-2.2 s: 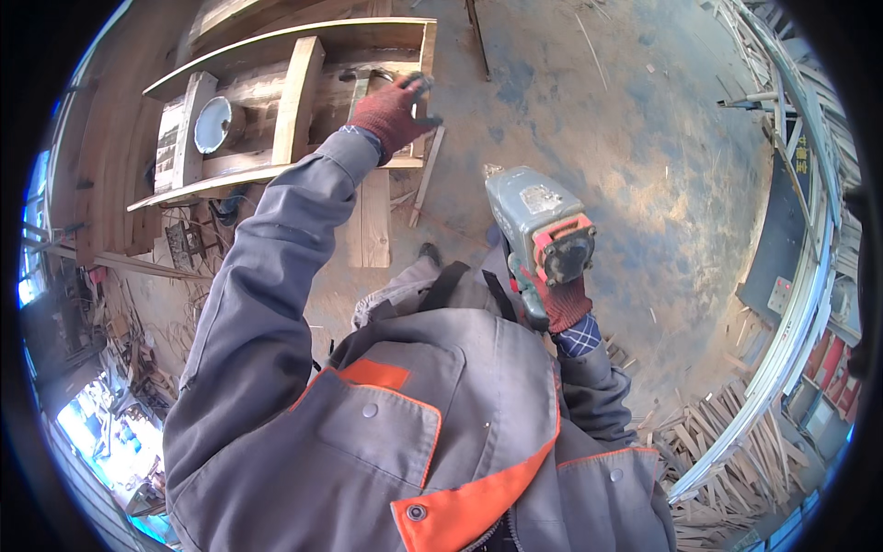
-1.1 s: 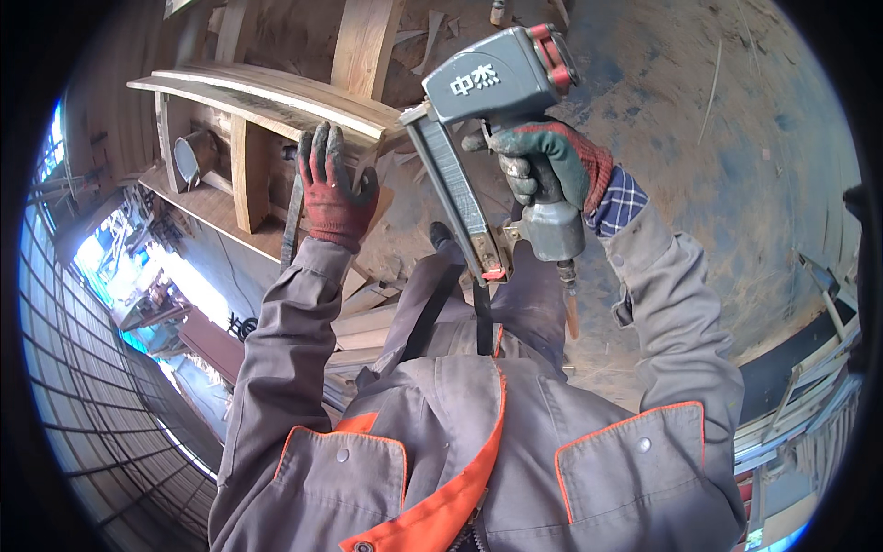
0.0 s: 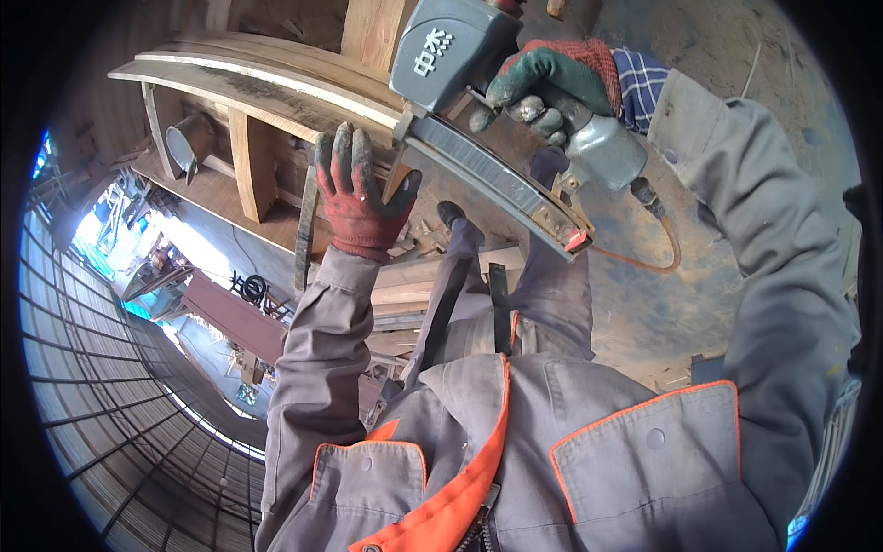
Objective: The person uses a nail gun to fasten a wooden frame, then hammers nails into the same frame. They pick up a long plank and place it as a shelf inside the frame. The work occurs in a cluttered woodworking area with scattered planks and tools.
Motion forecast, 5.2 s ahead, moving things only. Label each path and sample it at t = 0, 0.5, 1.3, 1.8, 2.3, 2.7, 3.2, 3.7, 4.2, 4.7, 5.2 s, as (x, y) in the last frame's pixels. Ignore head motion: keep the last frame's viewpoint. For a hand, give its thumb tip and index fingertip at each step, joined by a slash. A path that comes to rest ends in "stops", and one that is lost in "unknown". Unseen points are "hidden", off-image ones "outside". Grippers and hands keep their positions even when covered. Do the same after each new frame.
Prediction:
grey pneumatic nail gun: (476, 97) (561, 173) (387, 305) (391, 264) (393, 255) (394, 255) (457, 265) (526, 319) (532, 291) (527, 265) (490, 276)
left hand: (414, 174)/(366, 131) (412, 165)/(365, 121) (354, 314)/(332, 289) (365, 287)/(364, 256) (365, 281)/(365, 248) (368, 283)/(369, 251) (357, 278)/(342, 261) (338, 225)/(344, 212) (337, 233)/(345, 220) (347, 287)/(337, 273) (362, 297)/(362, 292)
right hand: (500, 94)/(487, 121) (563, 218)/(544, 214) (392, 318)/(403, 306) (402, 288)/(404, 273) (404, 283)/(405, 264) (407, 281)/(409, 262) (448, 287)/(466, 277) (506, 319)/(506, 320) (509, 297)/(510, 299) (516, 275)/(513, 283) (481, 284)/(481, 294)

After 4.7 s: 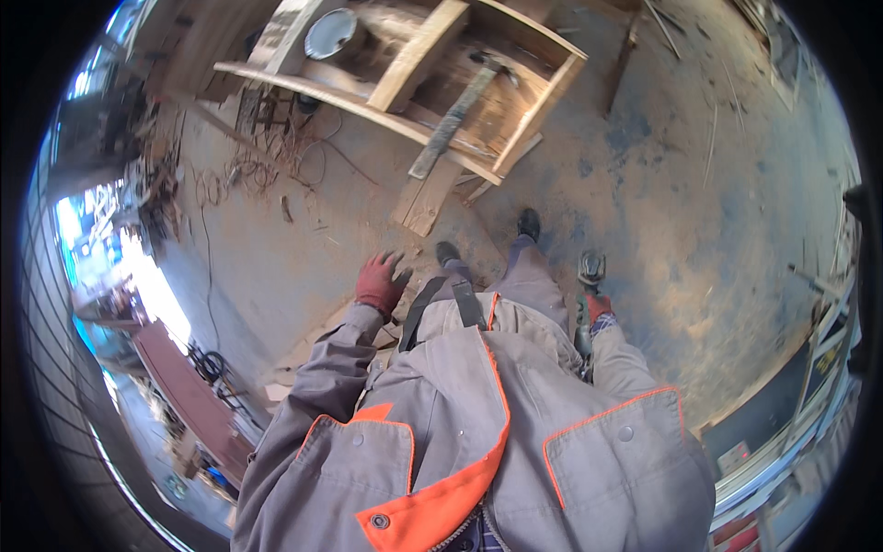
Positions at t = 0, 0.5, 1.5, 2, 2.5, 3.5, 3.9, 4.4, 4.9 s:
grey pneumatic nail gun: (590, 279) (562, 285) (297, 93) (220, 64) (284, 25) (260, 31) stops
claw hammer: (455, 116) (455, 116) (455, 116) (455, 116) (455, 116) (455, 116) (453, 130) (393, 394) (455, 371)
left hand: (408, 273)/(400, 255) (379, 345)/(377, 342) (318, 317)/(322, 320) (258, 215)/(261, 215) (241, 181)/(244, 182) (239, 180)/(243, 181) (260, 223)/(264, 215) (355, 247)/(366, 230) (446, 151)/(450, 129)
right hand: (582, 289)/(579, 298) (550, 297)/(549, 310) (278, 114)/(287, 113) (206, 79)/(214, 63) (266, 32)/(287, 22) (443, 182)/(487, 174) (422, 192)/(438, 197) (388, 396)/(391, 398) (440, 381)/(440, 381)

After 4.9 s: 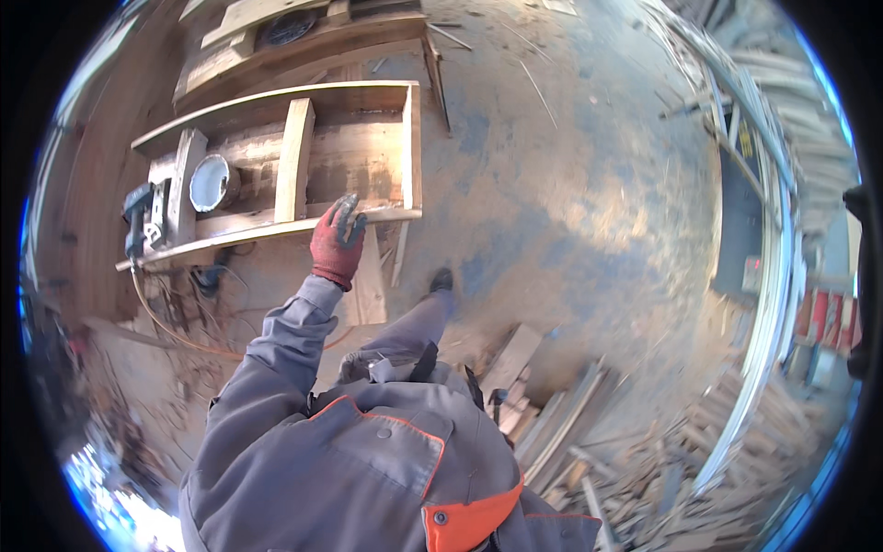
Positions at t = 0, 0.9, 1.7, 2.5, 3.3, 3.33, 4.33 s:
claw hammer: (497, 407) (584, 168) (581, 102) (569, 103) (565, 108) (565, 108) (569, 115)
left hand: (362, 218)/(356, 197) (338, 206)/(325, 198) (289, 52)/(281, 53) (296, 54)/(289, 51) (296, 49)/(288, 45) (294, 49)/(286, 44) (300, 29)/(298, 29)
right hand: (491, 426)/(491, 428) (602, 196)/(610, 198) (593, 133)/(599, 137) (586, 132)/(591, 136) (591, 140)/(594, 145) (591, 141)/(594, 146) (583, 147)/(589, 153)

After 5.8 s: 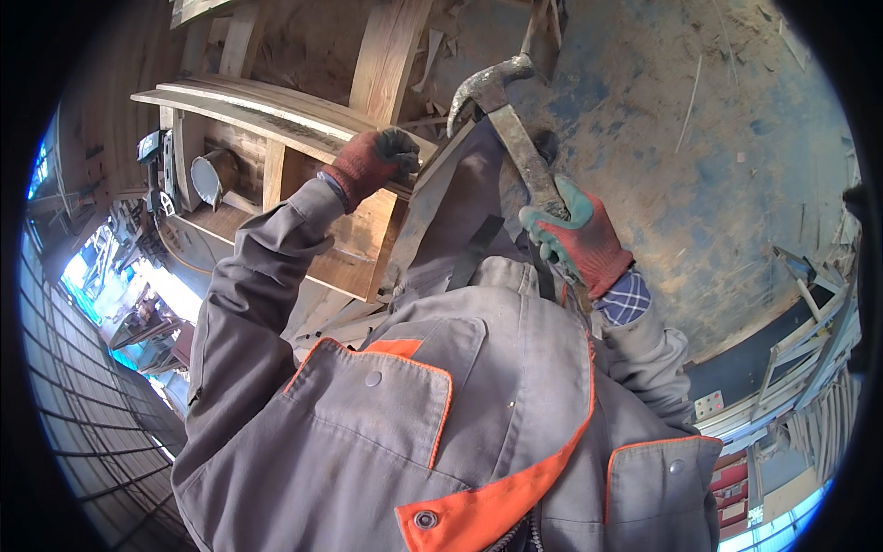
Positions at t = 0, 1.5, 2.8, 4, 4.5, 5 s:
claw hammer: (521, 152) (534, 114) (540, 98) (500, 149) (556, 93) (613, 72)
left hand: (414, 159)/(413, 157) (407, 176)/(411, 173) (410, 228)/(389, 211) (409, 230)/(388, 215) (411, 234)/(390, 219) (410, 233)/(388, 223)
right hand: (528, 218)/(530, 197) (530, 174)/(527, 130) (546, 152)/(538, 113) (529, 177)/(515, 168) (569, 139)/(554, 147) (610, 129)/(574, 118)

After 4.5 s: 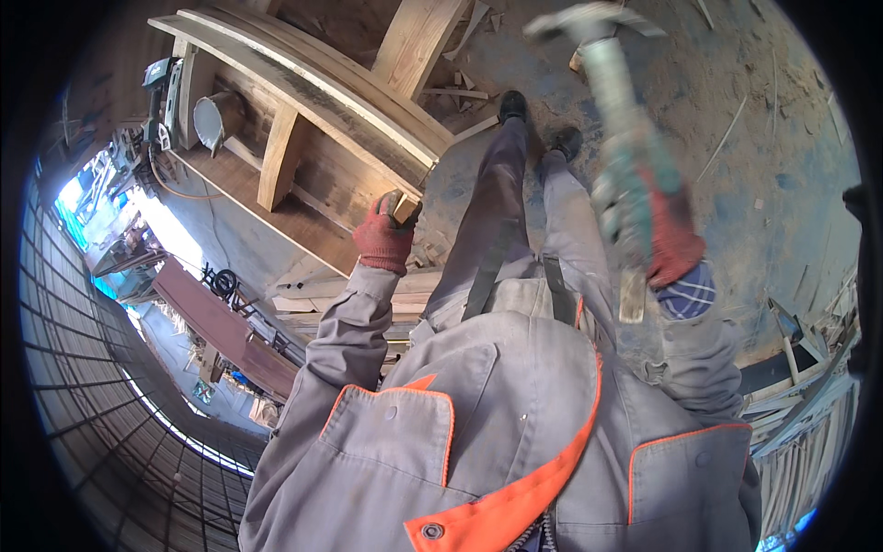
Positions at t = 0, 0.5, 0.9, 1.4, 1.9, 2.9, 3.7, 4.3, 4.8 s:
claw hammer: (618, 110) (691, 112) (647, 118) (703, 172) (701, 197) (467, 245) (602, 219) (486, 238) (500, 237)
left hand: (417, 213)/(398, 193) (417, 212)/(395, 198) (412, 214)/(393, 197) (416, 214)/(392, 201) (416, 217)/(392, 203) (414, 222)/(393, 206) (412, 233)/(391, 210) stops
right hand: (620, 164)/(600, 166) (669, 170)/(634, 145) (623, 189)/(599, 182) (629, 201)/(612, 190) (654, 221)/(630, 200) (526, 255)/(523, 230) (590, 239)/(565, 229) (507, 272)/(496, 253) (506, 267)/(501, 248)

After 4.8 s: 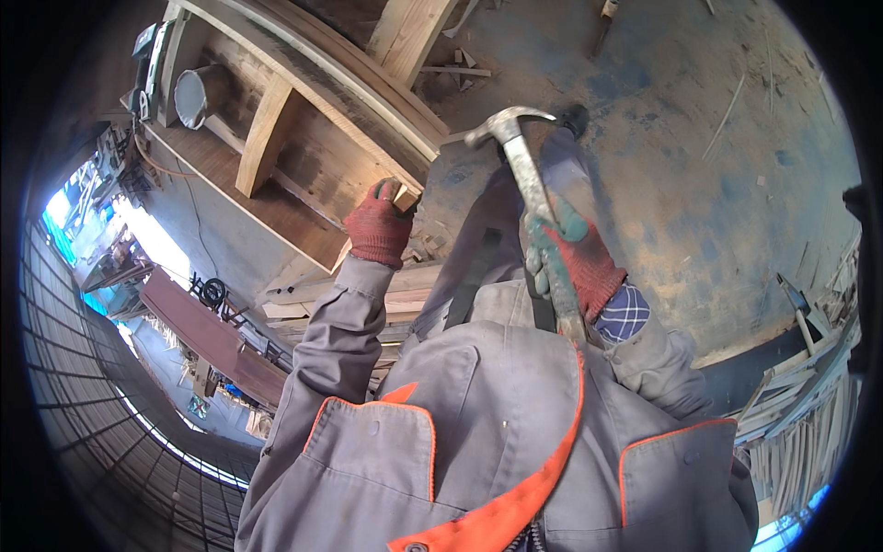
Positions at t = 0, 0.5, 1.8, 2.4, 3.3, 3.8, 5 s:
claw hammer: (534, 193) (583, 206) (684, 228) (666, 247) (680, 197) (613, 134) (599, 140)
left hand: (416, 203)/(393, 181) (398, 226)/(375, 199) outside outside outside (590, 239)/(582, 218) (458, 93)/(453, 90)
right hand: (544, 226)/(533, 208) (584, 216)/(572, 214) (683, 220)/(676, 230) (669, 251)/(660, 267) (679, 193)/(674, 199) (609, 191)/(607, 166) (599, 162)/(584, 141)

